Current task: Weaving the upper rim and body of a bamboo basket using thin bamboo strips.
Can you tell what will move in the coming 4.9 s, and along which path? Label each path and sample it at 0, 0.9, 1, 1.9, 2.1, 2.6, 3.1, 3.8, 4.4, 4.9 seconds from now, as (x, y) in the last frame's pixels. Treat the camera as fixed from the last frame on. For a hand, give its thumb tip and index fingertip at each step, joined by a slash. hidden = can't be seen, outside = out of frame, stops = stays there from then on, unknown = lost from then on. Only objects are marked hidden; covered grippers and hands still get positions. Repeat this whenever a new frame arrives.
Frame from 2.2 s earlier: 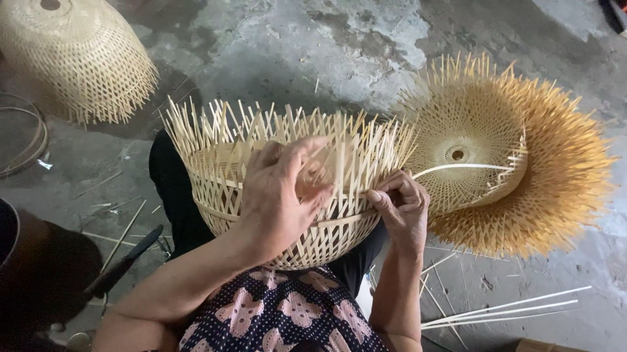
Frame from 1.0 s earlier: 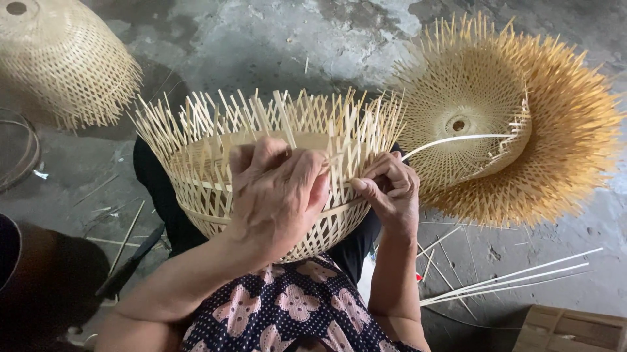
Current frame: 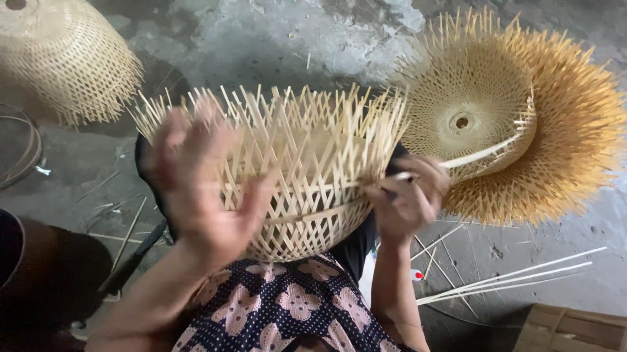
unfinished woven bamboo basket: (279, 176) (275, 176) (275, 178) (271, 180) (271, 181) (268, 185) (264, 180) (279, 179) stops
long thin bamboo weaving strip: (431, 169) (430, 181) (436, 185) (434, 220) (427, 224) (380, 237) (398, 185) (379, 181) (374, 183) (372, 180)
left hand: (267, 156)/(210, 126) (161, 162)/(158, 138) (154, 161)/(149, 146) (316, 205)/(310, 193) (314, 206)/(310, 195) (320, 214)/(305, 203) (308, 195)/(304, 186) (292, 217)/(282, 208) (287, 183)/(274, 154) (281, 187)/(269, 149)
right hand: (375, 179)/(379, 179) (391, 179)/(399, 150) (390, 178)/(402, 154) (337, 187)/(347, 169) (330, 195)/(337, 162) (326, 201)/(334, 192) (345, 197)/(357, 179) (366, 179)/(375, 179) (363, 180)/(375, 182) (360, 180)/(372, 182)

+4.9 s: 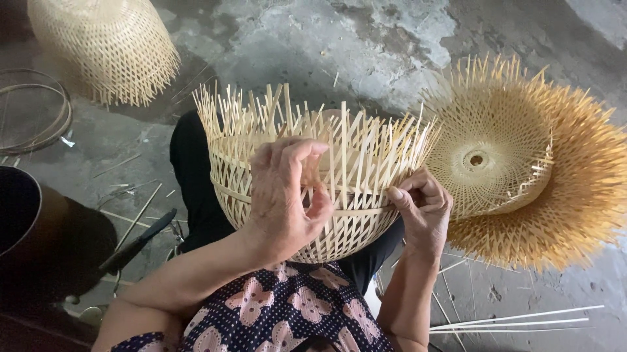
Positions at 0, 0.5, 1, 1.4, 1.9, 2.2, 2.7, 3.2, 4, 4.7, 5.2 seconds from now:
long thin bamboo weaving strip: (400, 193) (400, 192) (401, 190) (399, 193) (399, 193) (398, 192) (396, 194) (393, 194) (394, 191) (442, 200) (434, 200)
left hand: (317, 184)/(319, 145) (329, 166)/(325, 145) (338, 179)/(333, 168) (332, 173)/(345, 154) (347, 192)/(344, 183) (358, 186)/(350, 138) (354, 182)/(369, 153) (360, 179)/(362, 139) (335, 217)/(324, 221) (268, 190)/(257, 180) (242, 172)/(232, 144)
right hand: (390, 191)/(399, 195) (389, 191)/(399, 195) (392, 189)/(399, 193) (391, 192)/(399, 195) (389, 191)/(397, 197) (388, 192)/(397, 197) (384, 190)/(394, 195) (379, 191)/(391, 194) (384, 189)/(397, 192) (410, 198)/(415, 202) (422, 188)/(415, 164)

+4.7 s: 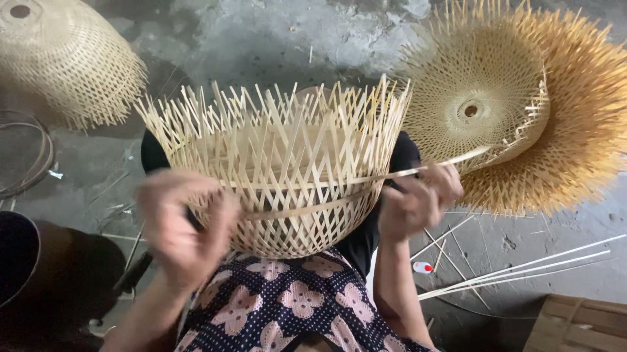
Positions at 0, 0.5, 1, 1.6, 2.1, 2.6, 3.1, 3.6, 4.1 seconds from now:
long thin bamboo weaving strip: (421, 170) (417, 170) (443, 165) (429, 199) (423, 223) (420, 224) (418, 238) (437, 180) (456, 147)
left hand: (228, 193)/(211, 186) (210, 176)/(195, 148) (172, 166)/(172, 157) (306, 195)/(297, 183) (308, 200)/(298, 190) (307, 200)/(297, 192) (310, 205)/(298, 191) (305, 194)/(298, 176) (299, 185)/(288, 178)
right hand: (387, 173)/(395, 176) (401, 160)/(394, 134) (392, 169)/(411, 142) (324, 169)/(340, 130) (323, 176)/(335, 143) (318, 185)/(332, 180) (303, 186)/(305, 173) (374, 162)/(393, 158) (362, 166)/(381, 159)

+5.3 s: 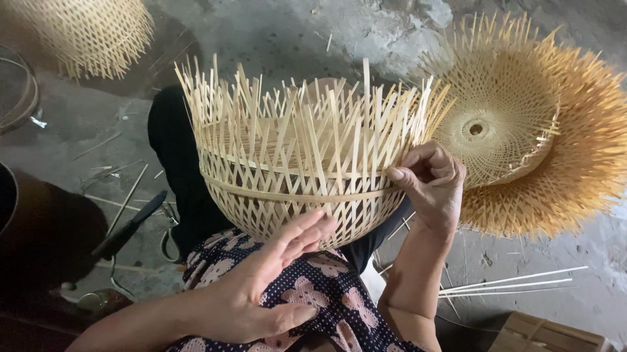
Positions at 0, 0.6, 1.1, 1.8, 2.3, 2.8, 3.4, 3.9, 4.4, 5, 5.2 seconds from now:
unfinished woven bamboo basket: (306, 164) (303, 162) (301, 164) (306, 163) (302, 167) (301, 169) (307, 175) (310, 179) (315, 174) stops
long thin bamboo weaving strip: (402, 173) (403, 168) (402, 171) (455, 159) (437, 161) (432, 161) (446, 175) (449, 177) (456, 176) (486, 170) (494, 172)
left hand: (308, 311)/(317, 211) (296, 308)/(309, 200) (292, 307)/(308, 195) (286, 310)/(302, 195) (287, 304)/(309, 196) (298, 301)/(319, 203) (299, 196)/(290, 189) (325, 180)/(317, 165) (320, 169)/(310, 176) (331, 178)/(329, 179) (334, 179)/(332, 175)
right hand: (393, 171)/(408, 167) (395, 167)/(410, 162) (392, 171)/(411, 164) (324, 176)/(334, 153) (320, 169)/(333, 169) (327, 164)/(344, 169) (314, 174)/(330, 154) (365, 193)/(368, 174) (341, 172)/(346, 153) (370, 165)/(381, 143) (370, 167)/(379, 147)

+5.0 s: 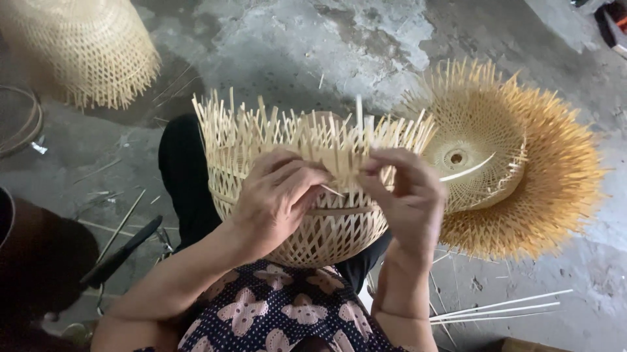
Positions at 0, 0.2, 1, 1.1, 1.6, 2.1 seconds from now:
unfinished woven bamboo basket: (309, 184) (308, 182) (308, 179) (303, 183) (308, 199) (307, 194)
long thin bamboo weaving strip: (456, 176) (462, 178) (460, 174) (451, 175) (457, 201) (453, 193)
left hand: (324, 189)/(323, 188) (327, 189)/(326, 185) (329, 185)/(336, 140) (329, 178)/(328, 131) (347, 193)/(352, 159) (355, 200)/(353, 194)
right hand: (358, 175)/(367, 155) (358, 178)/(366, 160) (367, 195)/(380, 174) (361, 198)/(367, 177) (394, 206)/(384, 192) (365, 188)/(370, 166)

